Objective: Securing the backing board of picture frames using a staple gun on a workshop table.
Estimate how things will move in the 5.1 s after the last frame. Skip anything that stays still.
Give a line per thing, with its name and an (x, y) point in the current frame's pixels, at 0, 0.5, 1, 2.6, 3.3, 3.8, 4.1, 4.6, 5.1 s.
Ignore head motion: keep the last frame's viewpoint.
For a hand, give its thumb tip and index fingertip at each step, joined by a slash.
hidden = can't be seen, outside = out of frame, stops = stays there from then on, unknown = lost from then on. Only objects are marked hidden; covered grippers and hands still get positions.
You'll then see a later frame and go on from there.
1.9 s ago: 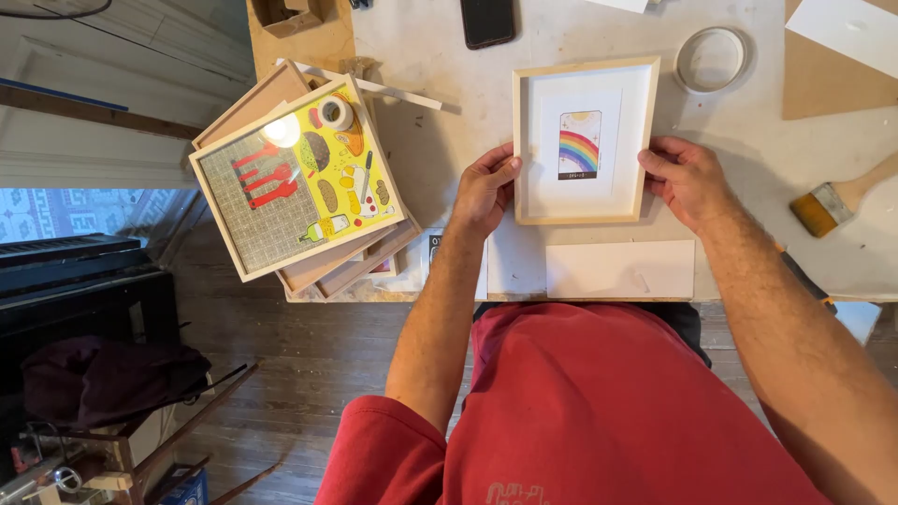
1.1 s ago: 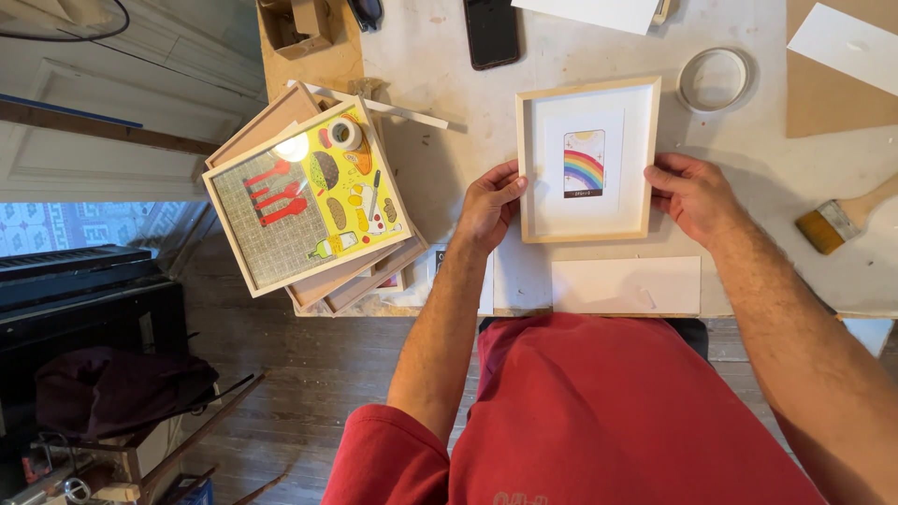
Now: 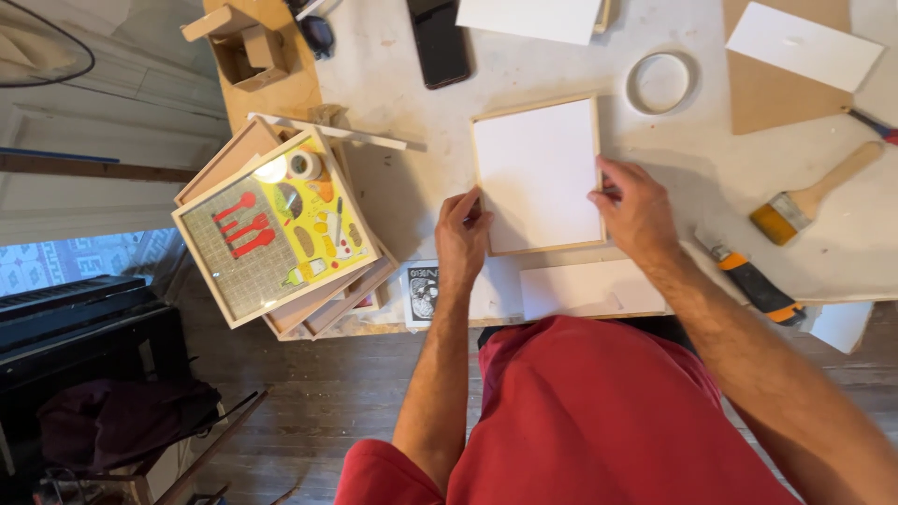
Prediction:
light wooden picture frame with rainbow print and white backing: (540, 177) (523, 181) (534, 172) (561, 165) stops
blue staple gun: hidden hidden outside outside (546, 220) (537, 219) stops
small wooden block: hidden outside outside (458, 219) (538, 182) (556, 176) (560, 172) (555, 174) (552, 175)
left hand: (489, 217)/(474, 190) (482, 216)/(468, 192) (506, 203)/(487, 189) (478, 244)/(475, 221) (521, 225)/(493, 207) (518, 227)/(496, 214) stops
right hand: (592, 193)/(599, 157) (843, 59)/(872, 15) outside outside/(897, 152) (561, 240)/(580, 226) (555, 235)/(578, 230) (548, 236)/(578, 231) (544, 235)/(576, 229) (547, 231)/(582, 224)

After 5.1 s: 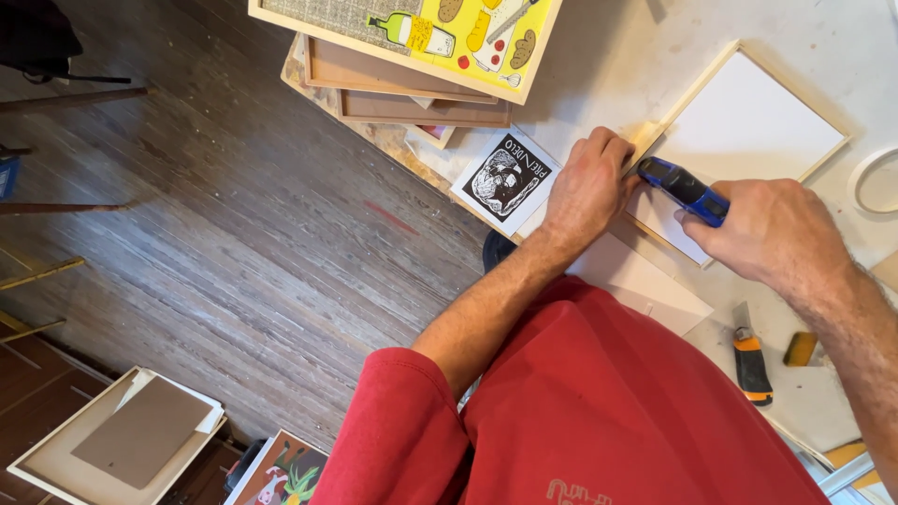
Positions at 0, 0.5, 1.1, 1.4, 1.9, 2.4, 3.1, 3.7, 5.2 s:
blue staple gun: (685, 192) (680, 191) (819, 202) (800, 198) (764, 130) (759, 127) (769, 129) (831, 308) (803, 72)
small wooden block: (640, 142) (639, 142) (639, 140) (645, 138) (700, 83) (701, 80) (712, 72) (708, 76) (832, 197)
left hand: (642, 182)/(628, 158) (639, 182)/(626, 164) (639, 161)/(619, 146) (653, 164)/(628, 149) (704, 119)/(685, 98) (702, 118)/(685, 100) (691, 93)/(681, 91) (705, 82)/(682, 79) (781, 105)/(814, 46)
right hand: (691, 222)/(724, 242) (693, 219)/(717, 237) (803, 226)/(834, 255) (791, 225)/(822, 238) (768, 164)/(799, 173) (769, 161)/(809, 175) (760, 163)/(797, 170) (822, 296)/(816, 302) (803, 206)/(819, 219)

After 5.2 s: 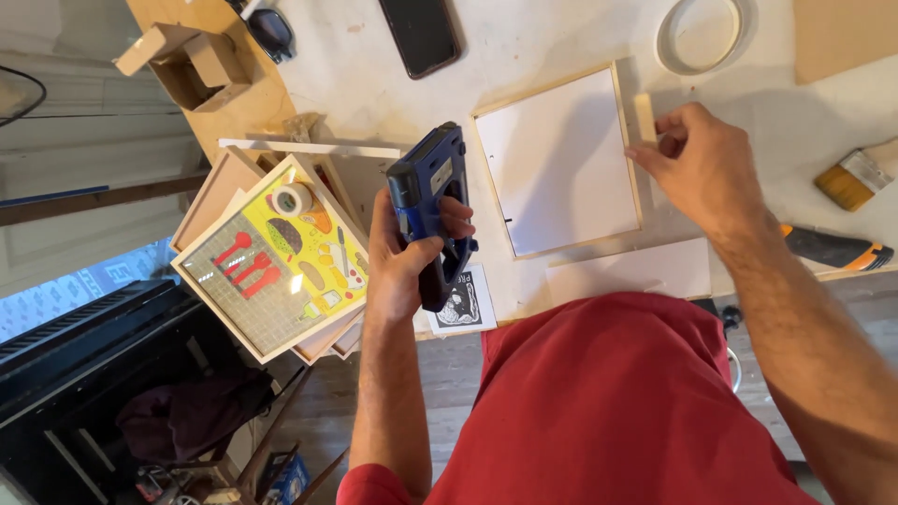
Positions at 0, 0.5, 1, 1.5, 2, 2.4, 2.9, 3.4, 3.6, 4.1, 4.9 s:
blue staple gun: (432, 213) (445, 190) (455, 198) (433, 159) (546, 139) (589, 121) (587, 121) (590, 118) (603, 120) (590, 124) (591, 122)
small wooden block: (645, 121) (656, 108) (661, 127) (621, 113) (619, 108) (618, 104) (620, 102) (620, 105) (615, 96) stops
left hand: (436, 244)/(426, 192) (449, 231)/(440, 176) (457, 237)/(450, 180) (427, 204)/(426, 153) (522, 169)/(546, 123) (552, 144)/(582, 113) (557, 147)/(580, 111) (572, 146)/(575, 120) stops
right hand: (630, 150)/(661, 138) (649, 127)/(660, 115) (650, 141)/(667, 120) (604, 139)/(626, 116) (603, 134)/(623, 105) (609, 124)/(625, 100) stops

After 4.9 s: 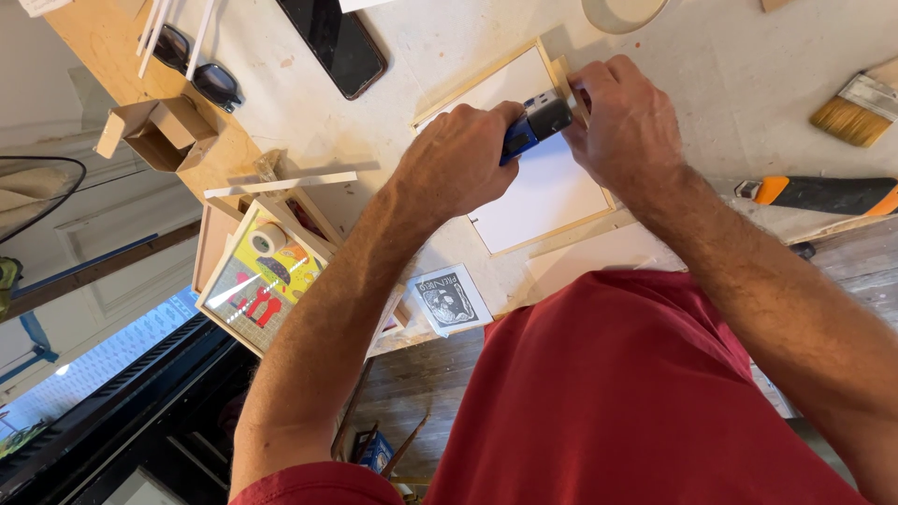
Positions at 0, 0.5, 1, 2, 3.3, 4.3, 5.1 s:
blue staple gun: (533, 125) (541, 120) (548, 118) (566, 214) (565, 208) (585, 196) (425, 285)
small wooden block: (567, 84) (560, 77) (561, 78) (601, 164) (601, 160) (590, 147) (735, 108)
left hand: (511, 158)/(519, 121) (511, 156)/(515, 124) (518, 152)/(517, 127) (525, 258)/(551, 202) (531, 241)/(557, 192) (543, 228)/(557, 203) (441, 289)/(436, 281)
right hand: (562, 117)/(577, 83) (565, 116)/(575, 85) (561, 117)/(575, 82) (602, 191)/(613, 163) (600, 187)/(611, 157) (600, 186)/(608, 162) (732, 128)/(754, 115)

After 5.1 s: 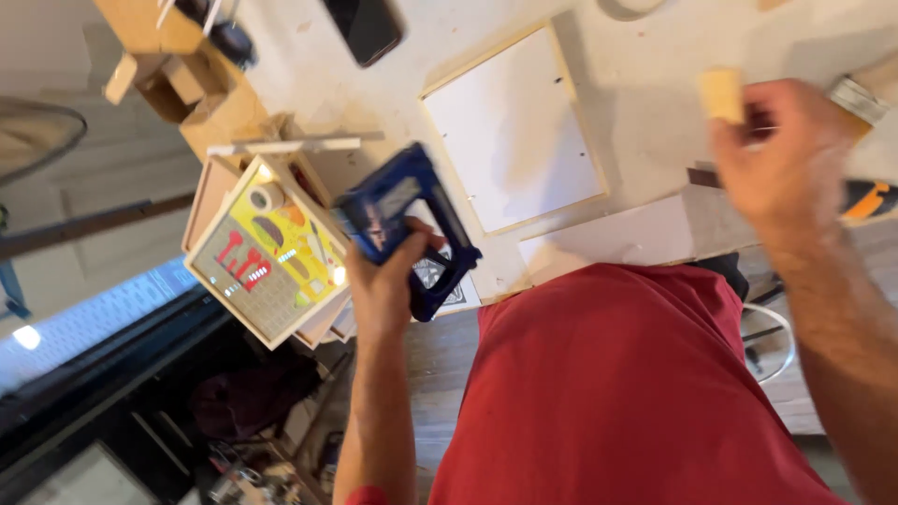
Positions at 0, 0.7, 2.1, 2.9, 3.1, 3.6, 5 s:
blue staple gun: (408, 231) (402, 282) (663, 94) (622, 133) (594, 130) (550, 121) (544, 115)
small wooden block: (721, 95) (537, 48) (483, 55) (483, 55) (503, 53) stops
left hand: (424, 237)/(420, 229) (416, 282)/(415, 273) (479, 129)/(440, 87) (498, 100)/(445, 31) (504, 83)/(491, 48) (508, 82)/(494, 42) (500, 77)/(490, 58)
right hand: (717, 113)/(738, 101) (549, 57)/(534, 39) (641, 104)/(668, 90) (598, 145)/(634, 133) (571, 144)/(613, 125) (534, 131)/(573, 123) (519, 121)/(570, 120)

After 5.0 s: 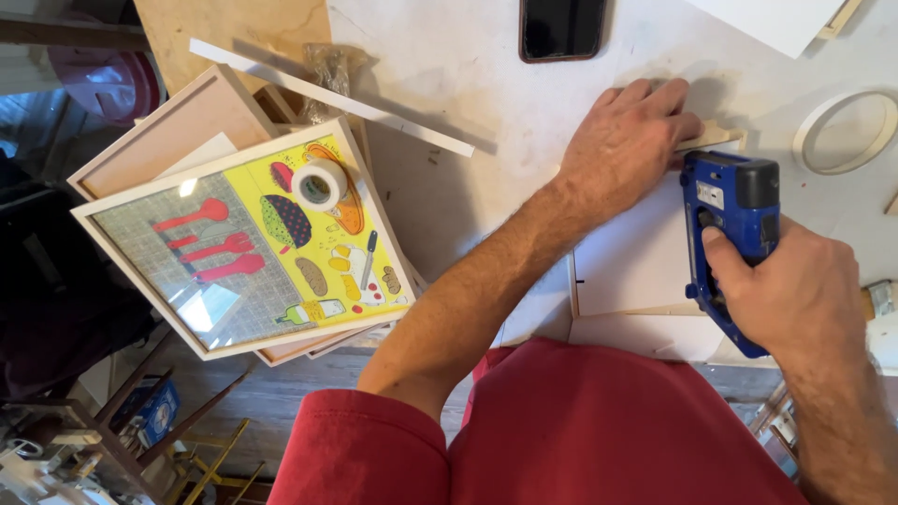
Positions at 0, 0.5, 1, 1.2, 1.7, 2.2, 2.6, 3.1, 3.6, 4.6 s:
light wooden picture frame with rainbow print and white backing: (651, 231) (651, 231) (651, 231) (651, 231) (651, 231) (651, 231) (651, 231) (651, 231) (651, 231) (653, 207)
blue staple gun: (730, 238) (656, 261) (643, 253) (645, 252) (646, 253) (685, 277) (813, 325) (763, 315) (866, 290) (861, 300)
small wooden block: (702, 136) (612, 151) (615, 151) (615, 151) (613, 150) (614, 150) (608, 155) (585, 321) (610, 317) hidden
left hand: (679, 163)/(682, 140) (595, 177)/(608, 142) (604, 163)/(613, 143) (598, 162)/(613, 145) (597, 160)/(610, 148) (610, 177)/(600, 150) (599, 170)/(591, 162) (589, 317)/(584, 306) (618, 339)/(613, 310) (754, 205)/(716, 167)
right hand: (709, 237)/(744, 251) (644, 279)/(668, 272) (628, 267)/(655, 256) (630, 264)/(653, 254) (632, 257)/(657, 262) (667, 289)/(690, 282) (792, 328)/(801, 318) (790, 305)/(759, 300) (855, 298)/(871, 281) (854, 302)/(872, 289)

